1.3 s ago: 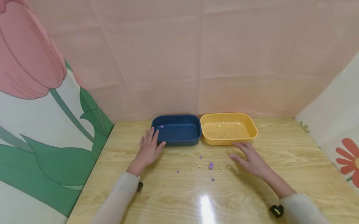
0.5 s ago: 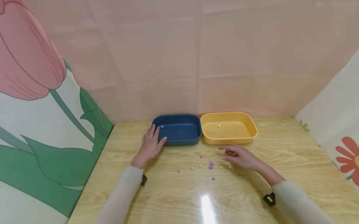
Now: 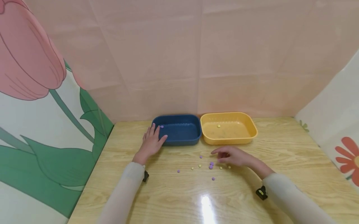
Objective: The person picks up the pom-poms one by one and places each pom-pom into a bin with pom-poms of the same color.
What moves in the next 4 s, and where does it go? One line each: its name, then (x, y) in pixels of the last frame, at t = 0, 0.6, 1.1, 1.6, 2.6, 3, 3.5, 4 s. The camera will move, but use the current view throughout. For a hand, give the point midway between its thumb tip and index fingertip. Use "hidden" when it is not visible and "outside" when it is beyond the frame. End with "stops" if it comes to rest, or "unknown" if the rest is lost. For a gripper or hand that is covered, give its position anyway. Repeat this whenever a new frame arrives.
purple pom-pom: (212, 164) (212, 164) (212, 164) (212, 164) (207, 153) (204, 148) (199, 144) (195, 139)
right hand: (222, 158) (218, 163) (218, 164) (218, 164) (213, 154) (210, 150) (206, 146) (201, 141)

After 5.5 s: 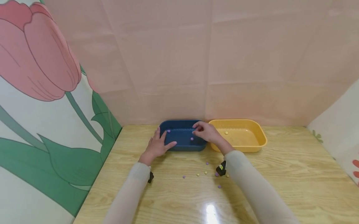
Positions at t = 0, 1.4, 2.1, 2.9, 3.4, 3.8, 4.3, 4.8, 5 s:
small purple pom-pom: (207, 164) (207, 164) (207, 164) (207, 164) (207, 164) (208, 162) (205, 154) (203, 150) (202, 149)
right hand: (200, 131) (210, 146) (215, 157) (213, 163) (213, 165) (214, 164) (213, 157) (210, 152) (208, 150)

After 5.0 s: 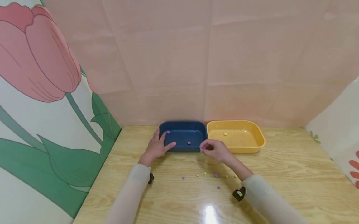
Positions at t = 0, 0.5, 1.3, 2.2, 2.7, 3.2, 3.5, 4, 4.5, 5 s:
small purple pom-pom: (201, 149) (198, 144) (196, 137) (197, 133) (191, 136) stops
right hand: (207, 151) (205, 145) (203, 137) (203, 133) (204, 128) (203, 129) (203, 131) (208, 136) (212, 145) (216, 155)

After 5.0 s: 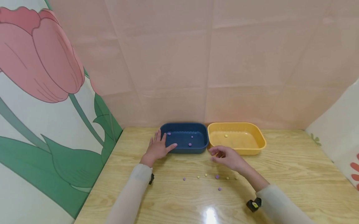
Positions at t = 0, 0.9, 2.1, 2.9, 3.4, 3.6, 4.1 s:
purple pom-pom: (217, 177) (217, 177) (217, 177) (217, 173) (216, 165) (216, 163) (213, 157)
right hand: (217, 156) (221, 169) (222, 177) (222, 175) (222, 166) (221, 164) (219, 158)

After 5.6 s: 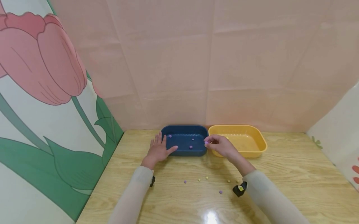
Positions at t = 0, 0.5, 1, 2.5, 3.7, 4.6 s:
purple pom-pom: (206, 143) (203, 140) (201, 138) (199, 148) stops
right hand: (212, 143) (208, 140) (206, 137) (206, 132) (206, 139) (211, 152)

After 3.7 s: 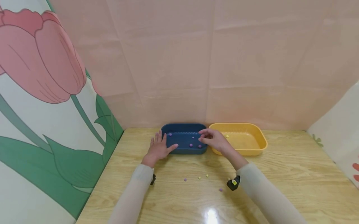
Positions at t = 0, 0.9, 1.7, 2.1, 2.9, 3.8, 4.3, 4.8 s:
right hand: (206, 137) (211, 150) (219, 160) (225, 165) (228, 179) (227, 190) stops

